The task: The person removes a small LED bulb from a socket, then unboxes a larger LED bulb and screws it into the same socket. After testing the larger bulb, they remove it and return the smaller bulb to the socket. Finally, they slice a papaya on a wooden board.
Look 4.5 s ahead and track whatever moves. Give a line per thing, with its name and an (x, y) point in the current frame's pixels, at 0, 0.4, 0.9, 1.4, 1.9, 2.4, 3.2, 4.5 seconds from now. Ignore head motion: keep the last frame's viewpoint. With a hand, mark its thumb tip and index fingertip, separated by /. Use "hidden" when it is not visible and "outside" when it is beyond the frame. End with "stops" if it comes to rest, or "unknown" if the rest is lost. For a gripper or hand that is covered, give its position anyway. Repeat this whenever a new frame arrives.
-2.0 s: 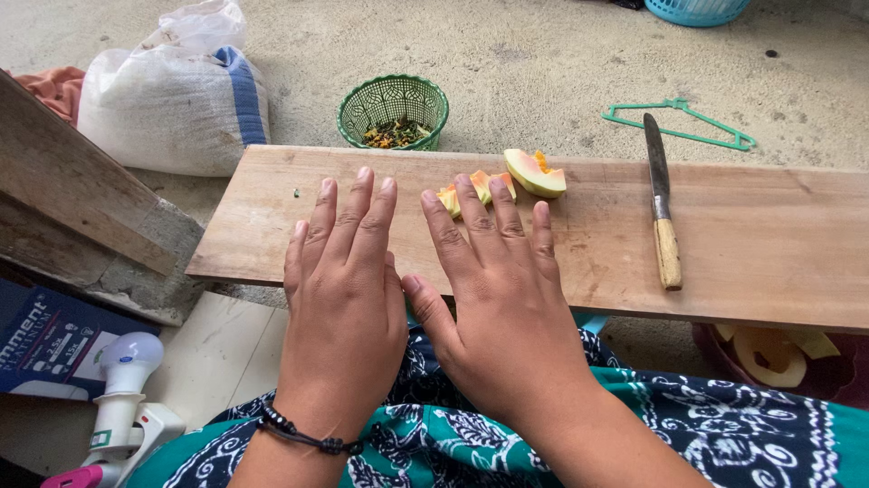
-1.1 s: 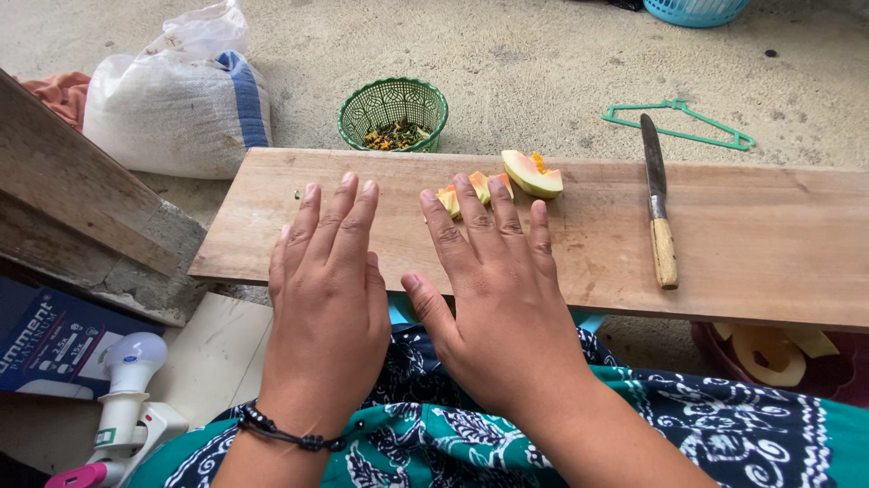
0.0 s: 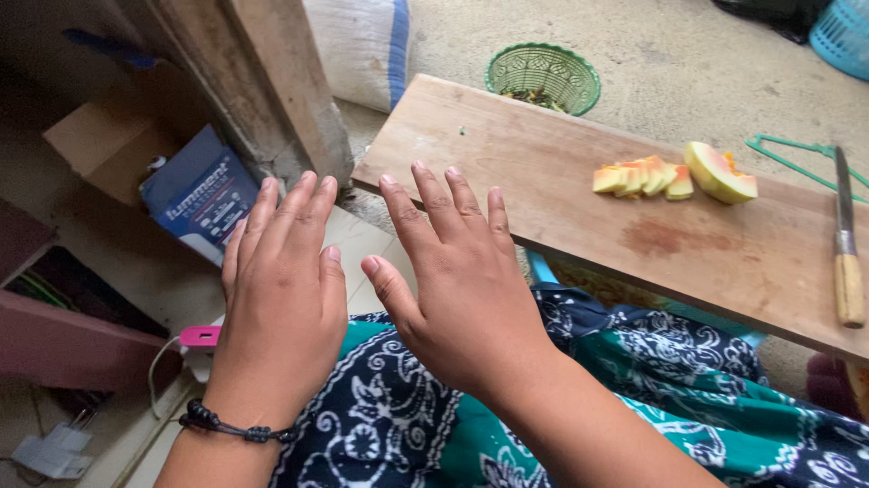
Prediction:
small white LED bulb: (272, 247) (272, 247) (272, 247) (272, 247) (267, 246) (266, 246) (372, 213) (704, 248)
white plug-in bulb socket: (255, 297) (255, 297) (255, 297) (260, 293) (259, 296) (254, 303) (276, 244) (554, 244)
left hand: (332, 255)/(329, 184) (264, 264)/(249, 197) (247, 293)/(223, 239) (285, 311)/(246, 312) (273, 317)/(248, 306) (265, 321)/(235, 312) (257, 242)/(292, 236) (605, 278)/(559, 223)
right hand: (372, 265)/(393, 178) (294, 273)/(309, 184) (244, 280)/(260, 197) (270, 282)/(288, 205) (290, 281)/(310, 207) (295, 284)/(317, 213) (363, 219)/(422, 151) (723, 309)/(730, 200)

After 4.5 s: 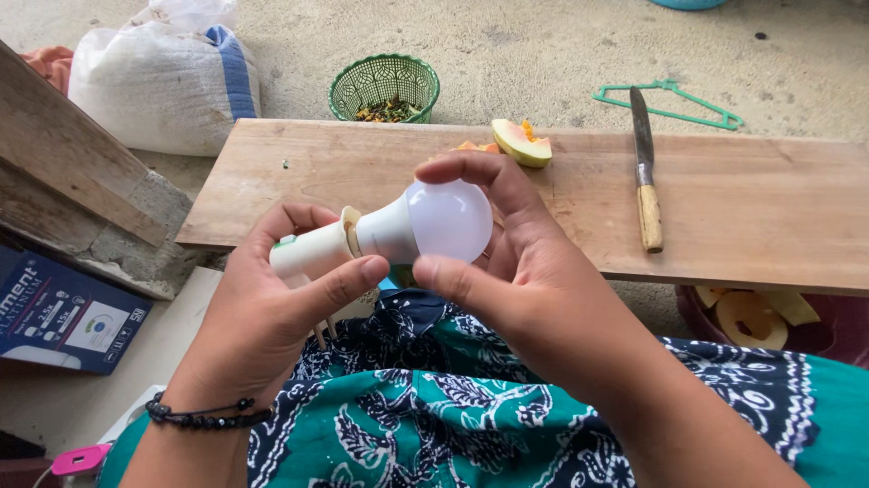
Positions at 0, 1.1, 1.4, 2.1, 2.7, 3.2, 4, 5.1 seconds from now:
small white LED bulb: (429, 224) (433, 234) (444, 221) (484, 176) (514, 180) (499, 239) (499, 252) (499, 259)
white plug-in bulb socket: (315, 253) (308, 254) (290, 255) (302, 220) (386, 288) (371, 299) (350, 302) (354, 302)
left hand: (371, 271)/(344, 228) (368, 270)/(341, 223) (346, 268)/(323, 222) (359, 234)/(334, 183) (422, 286)/(414, 231) (434, 287)/(401, 248) (397, 298)/(387, 256) (405, 298)/(386, 262)
right hand: (423, 279)/(424, 176) (451, 202)/(441, 197) (412, 253)/(428, 172) (447, 222)/(443, 156) (419, 239)/(446, 158) (414, 253)/(454, 198) (445, 311)/(409, 180) (442, 298)/(413, 181)

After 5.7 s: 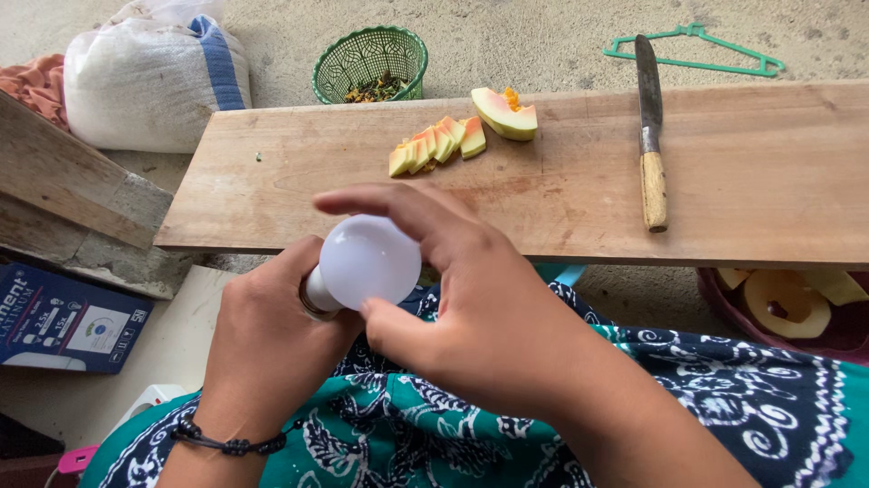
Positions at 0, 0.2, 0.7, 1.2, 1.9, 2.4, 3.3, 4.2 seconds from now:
left hand: (369, 293)/(347, 259) (360, 290)/(339, 265) (367, 301)/(347, 261) (371, 298)/(346, 269) (371, 296)/(345, 265) (369, 294)/(340, 278) (368, 298)/(345, 268) (368, 295)/(343, 275)
right hand: (365, 315)/(330, 207) (331, 311)/(341, 188) (369, 326)/(345, 234) (356, 314)/(354, 206) (384, 317)/(341, 203) (356, 294)/(384, 209) (393, 334)/(325, 217) (341, 279)/(381, 152)

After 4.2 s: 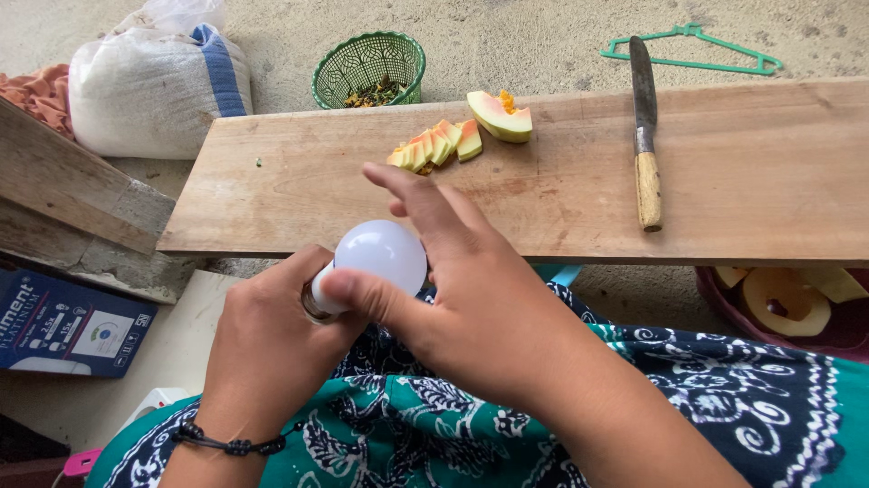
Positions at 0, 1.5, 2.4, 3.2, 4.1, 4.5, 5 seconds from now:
small white LED bulb: (373, 266) (362, 265) (362, 275) (362, 292) (151, 332) (91, 319) (253, 226)
white plug-in bulb socket: (315, 305) (305, 300) (304, 306) (305, 318) (111, 383) (67, 384) (127, 362)
left hand: (364, 299)/(340, 279) (362, 303)/(337, 270) (363, 304)/(342, 259) (360, 323)/(340, 278) (183, 360)/(151, 332) (124, 353)/(93, 345) (161, 339)/(149, 337)
right hand: (332, 282)/(372, 158) (332, 294)/(370, 196) (377, 321)/(342, 237) (375, 351)/(339, 253) (115, 378)/(148, 284) (95, 356)/(112, 261) (249, 261)/(259, 194)

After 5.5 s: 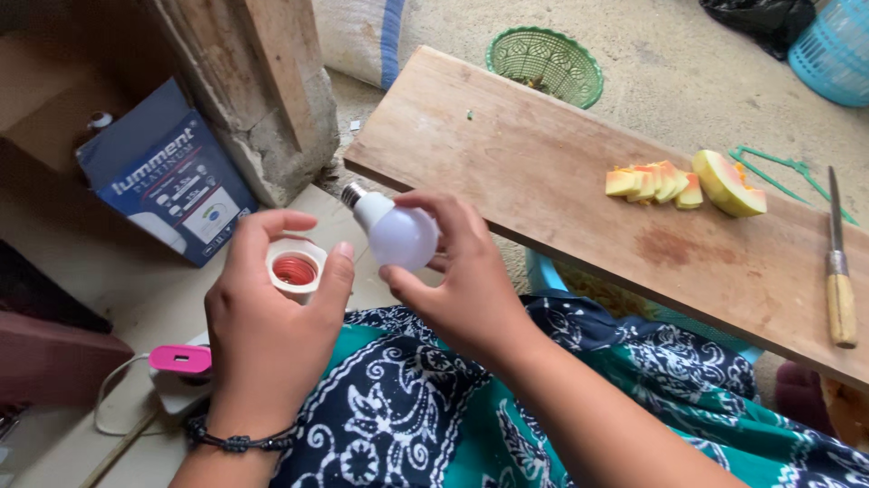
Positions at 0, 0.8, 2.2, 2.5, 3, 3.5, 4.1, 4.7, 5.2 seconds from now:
small white LED bulb: (395, 229) (350, 268) (343, 252) stops
white plug-in bulb socket: (295, 270) (146, 274) (138, 270) (451, 327) (706, 409) (550, 318) (510, 304) (556, 340) (531, 325)
blue cardboard bulb box: (152, 169) (152, 169) (174, 97) (443, 178) (659, 315) (590, 317) (552, 328) (584, 338) (528, 318)
large white LED bulb: (100, 125) (100, 125) outside (523, 96) (806, 272) (715, 328) (640, 349) (704, 364) (626, 314)
left hand: (347, 249)/(302, 226) (197, 255)/(164, 227) (241, 209)/(136, 109) (530, 287)/(508, 206) (767, 403)/(762, 351) (591, 301)/(590, 271) (540, 274)/(536, 236) (638, 251)/(600, 240) (587, 224)/(566, 222)
right hand: (386, 273)/(400, 202) (359, 300)/(354, 245) (362, 231)/(366, 174) (687, 205)/(557, 139) outside/(777, 216) outside/(735, 228) outside/(655, 270) outside/(862, 226) (824, 342)/(790, 283)

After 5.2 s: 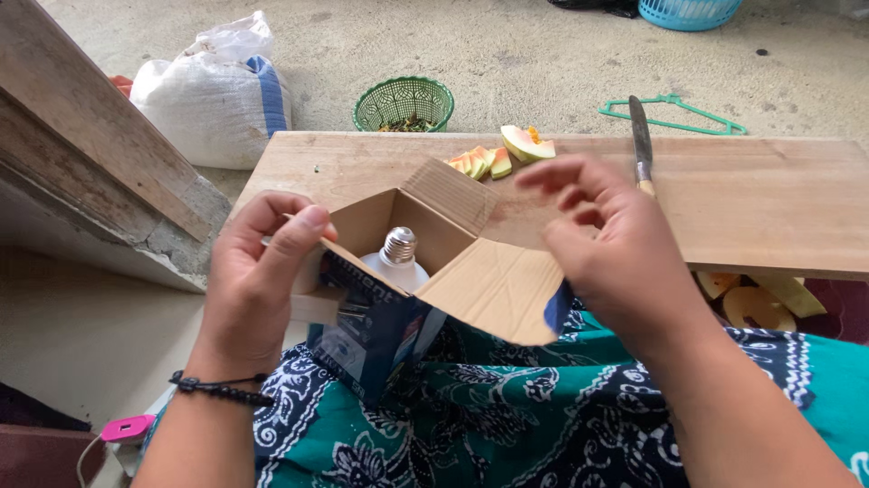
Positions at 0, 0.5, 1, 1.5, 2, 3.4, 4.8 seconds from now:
white plug-in bulb socket: (312, 296) (306, 302) (358, 281) (342, 273) (326, 300) (305, 340) (300, 338)
blue cardboard bulb box: (387, 298) (391, 308) (430, 326) (430, 329) (421, 319) (388, 289) (380, 281)
large white LED bulb: (395, 266) (399, 278) (446, 299) (443, 296) (452, 275) (456, 266) (462, 254)
left hand: (312, 214)/(320, 217) (315, 239)/(320, 242) (419, 279)/(398, 268) (402, 267)/(387, 255) (391, 310)/(362, 201) (371, 377)/(344, 226) (365, 377)/(342, 216)
right hand: (554, 232)/(523, 198) (448, 267)/(450, 231) (452, 306)/(440, 268) (448, 292)/(440, 266) (450, 289)/(449, 255) (466, 257)/(462, 232) (474, 223)/(501, 199)

